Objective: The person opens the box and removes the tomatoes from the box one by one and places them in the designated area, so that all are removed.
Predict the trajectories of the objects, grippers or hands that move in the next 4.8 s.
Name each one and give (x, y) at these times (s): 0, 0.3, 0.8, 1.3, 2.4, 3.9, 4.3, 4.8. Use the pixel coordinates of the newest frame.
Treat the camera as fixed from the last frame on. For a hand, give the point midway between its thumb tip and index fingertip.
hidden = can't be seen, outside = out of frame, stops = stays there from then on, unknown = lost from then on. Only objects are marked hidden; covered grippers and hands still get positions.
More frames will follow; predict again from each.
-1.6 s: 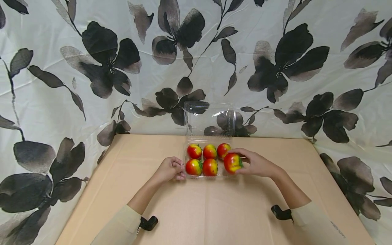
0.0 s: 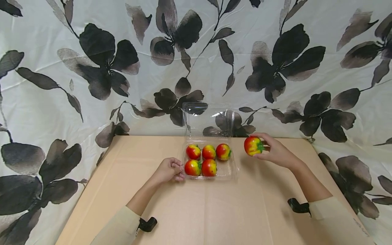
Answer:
red and yellow tomato: (253, 146) (255, 144) (253, 139) (253, 139) (249, 140) stops
right hand: (252, 146) (254, 144) (252, 138) (250, 138) (247, 137) stops

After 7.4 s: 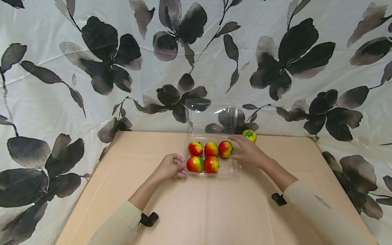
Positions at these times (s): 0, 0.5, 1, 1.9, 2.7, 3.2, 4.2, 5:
red and yellow tomato: (225, 149) (225, 149) (225, 149) (226, 149) (228, 148) (230, 147) (240, 144) (255, 140)
right hand: (228, 148) (224, 150) (222, 151) (223, 152) (225, 150) (227, 149) (237, 146) (252, 140)

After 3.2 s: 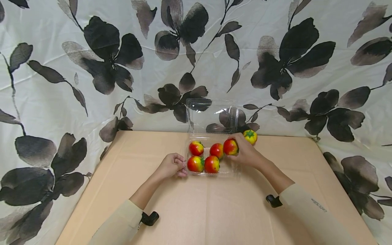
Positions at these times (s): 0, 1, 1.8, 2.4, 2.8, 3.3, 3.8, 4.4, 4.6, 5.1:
red and yellow tomato: (231, 147) (240, 144) (255, 140) (264, 136) (268, 134) (271, 136) (270, 138) (268, 139) stops
right hand: (228, 149) (238, 146) (253, 140) (263, 135) (267, 134) (270, 135) (269, 138) stops

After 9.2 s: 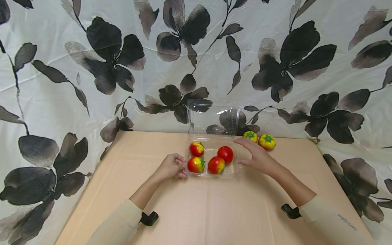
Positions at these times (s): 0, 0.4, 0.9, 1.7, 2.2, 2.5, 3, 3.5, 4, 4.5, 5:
right hand: (235, 152) (224, 161) (218, 165) (210, 165) (208, 166) (207, 166) (206, 166) (206, 165) (206, 165) (208, 164) (214, 161)

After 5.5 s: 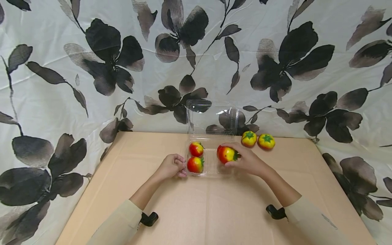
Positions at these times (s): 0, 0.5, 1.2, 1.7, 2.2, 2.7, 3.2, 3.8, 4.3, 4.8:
red and yellow tomato: (227, 155) (242, 152) (259, 150) (271, 143) (279, 139) (284, 137) (287, 135) (287, 138) (287, 140) (285, 141)
right hand: (222, 156) (237, 152) (256, 150) (268, 143) (276, 138) (282, 134) (286, 133) (289, 136) (288, 138) (288, 140)

